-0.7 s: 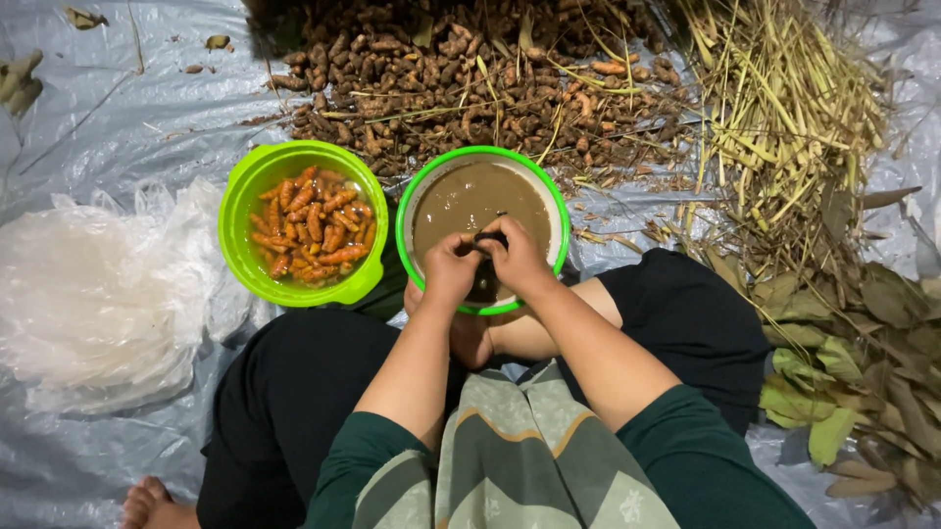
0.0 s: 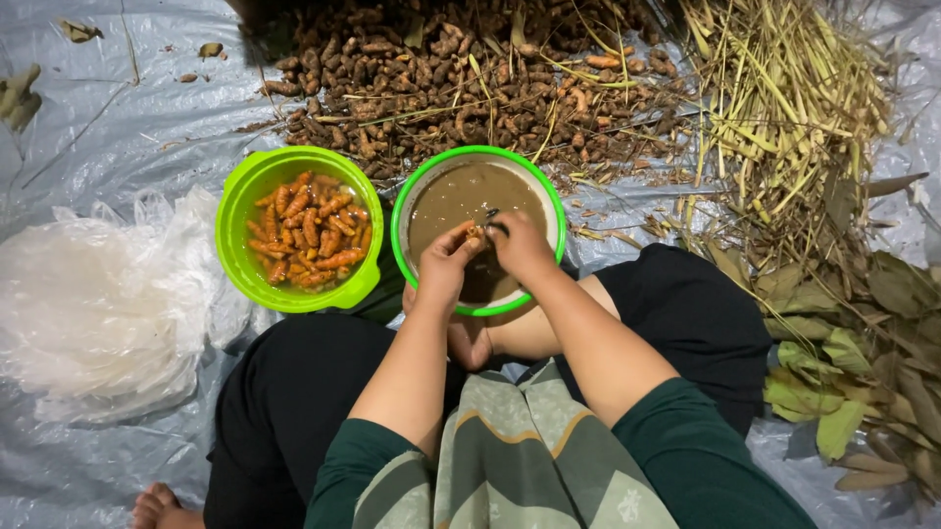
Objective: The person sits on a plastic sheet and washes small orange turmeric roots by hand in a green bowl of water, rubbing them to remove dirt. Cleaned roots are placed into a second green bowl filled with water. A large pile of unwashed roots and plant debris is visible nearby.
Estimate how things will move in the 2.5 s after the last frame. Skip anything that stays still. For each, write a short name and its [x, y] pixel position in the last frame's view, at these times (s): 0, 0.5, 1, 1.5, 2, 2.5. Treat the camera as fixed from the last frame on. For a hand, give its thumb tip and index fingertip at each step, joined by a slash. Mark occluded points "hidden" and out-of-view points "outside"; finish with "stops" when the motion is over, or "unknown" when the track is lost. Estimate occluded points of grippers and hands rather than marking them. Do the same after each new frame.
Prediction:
dark scrubbing pad: [494, 223] [497, 229] [483, 248] [493, 228] stops
right hand: [494, 229]/[493, 220] [502, 213]/[497, 212] [482, 244]/[474, 235] [484, 225]/[487, 218] [483, 219]/[482, 209] [502, 217]/[486, 210]

